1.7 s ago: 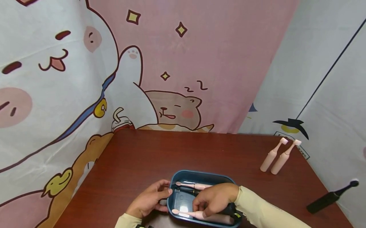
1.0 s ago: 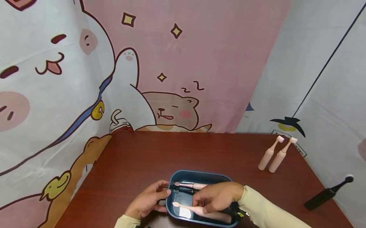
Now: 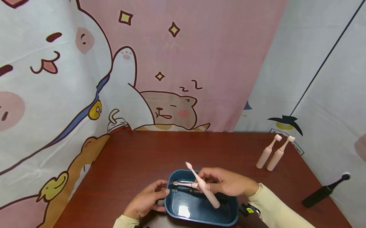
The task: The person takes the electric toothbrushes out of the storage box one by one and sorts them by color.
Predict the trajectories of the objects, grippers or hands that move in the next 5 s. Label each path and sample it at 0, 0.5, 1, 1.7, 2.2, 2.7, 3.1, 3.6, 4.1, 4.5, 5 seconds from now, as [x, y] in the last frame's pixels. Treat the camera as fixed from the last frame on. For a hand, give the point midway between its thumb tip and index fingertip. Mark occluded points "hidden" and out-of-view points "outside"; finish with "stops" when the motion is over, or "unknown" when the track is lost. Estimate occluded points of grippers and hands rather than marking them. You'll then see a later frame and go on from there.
pink electric toothbrush: [204, 187] [213, 173] [224, 159] [241, 152] [248, 152] [253, 151] [254, 151] [258, 152] stops
right hand: [204, 187] [214, 170] [227, 156] [243, 149] [250, 148] [256, 148] [257, 149] [262, 150] stops

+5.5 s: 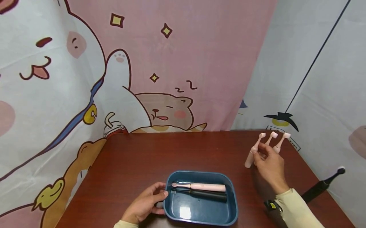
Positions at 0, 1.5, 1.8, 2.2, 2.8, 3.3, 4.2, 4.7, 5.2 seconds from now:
black electric toothbrush: [200, 194] [200, 194] [200, 194] [200, 194] [200, 194] [200, 194] [199, 197] [199, 205] [199, 206]
right hand: [260, 148] [251, 147] [238, 150] [220, 162] [204, 181] [201, 189] [201, 197] [203, 205] [202, 206]

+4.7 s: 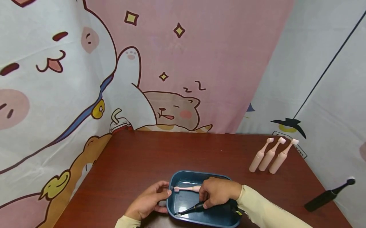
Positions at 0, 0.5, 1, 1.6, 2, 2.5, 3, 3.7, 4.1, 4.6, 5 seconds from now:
black electric toothbrush: [202, 206] [202, 207] [203, 211] [203, 211] [203, 208] [204, 201] [208, 192] [224, 180] [234, 179] [249, 180] [266, 182]
right hand: [207, 206] [206, 207] [205, 211] [205, 214] [206, 210] [205, 203] [208, 192] [226, 177] [237, 176] [254, 176] [272, 180]

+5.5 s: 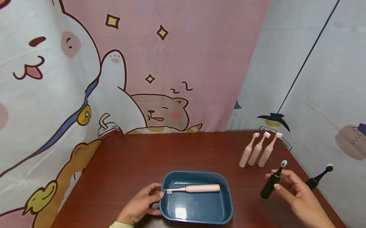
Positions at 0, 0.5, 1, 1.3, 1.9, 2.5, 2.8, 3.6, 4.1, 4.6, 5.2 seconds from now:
black electric toothbrush: [273, 181] [287, 185] [300, 189] [305, 193] [315, 194] [317, 194] [317, 194] [318, 193] [314, 194] stops

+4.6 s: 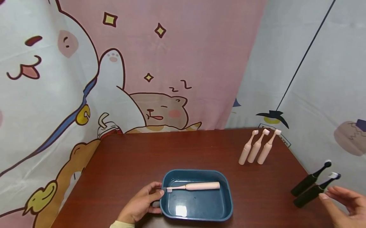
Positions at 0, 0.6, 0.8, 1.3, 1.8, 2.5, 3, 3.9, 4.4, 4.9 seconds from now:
pink electric toothbrush: [194, 186] [194, 186] [194, 186] [194, 186] [194, 186] [194, 186] [193, 186] [194, 191] [194, 200] [195, 202]
right hand: [335, 190] [290, 176] [275, 171] [238, 163] [215, 163] [200, 178] [200, 184] [200, 192] [199, 202] [200, 206]

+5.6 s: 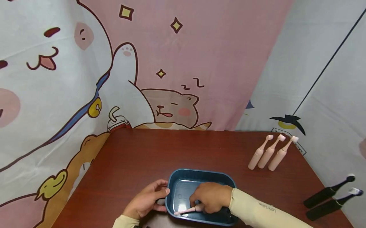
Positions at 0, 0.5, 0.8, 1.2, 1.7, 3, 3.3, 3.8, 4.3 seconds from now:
pink electric toothbrush: [200, 207] [201, 206] [201, 203] [201, 198] [204, 186] [223, 157] [226, 153] [235, 151] [241, 149]
right hand: [201, 212] [200, 211] [202, 206] [200, 201] [202, 185] [225, 154] [229, 150] [239, 147] [246, 146]

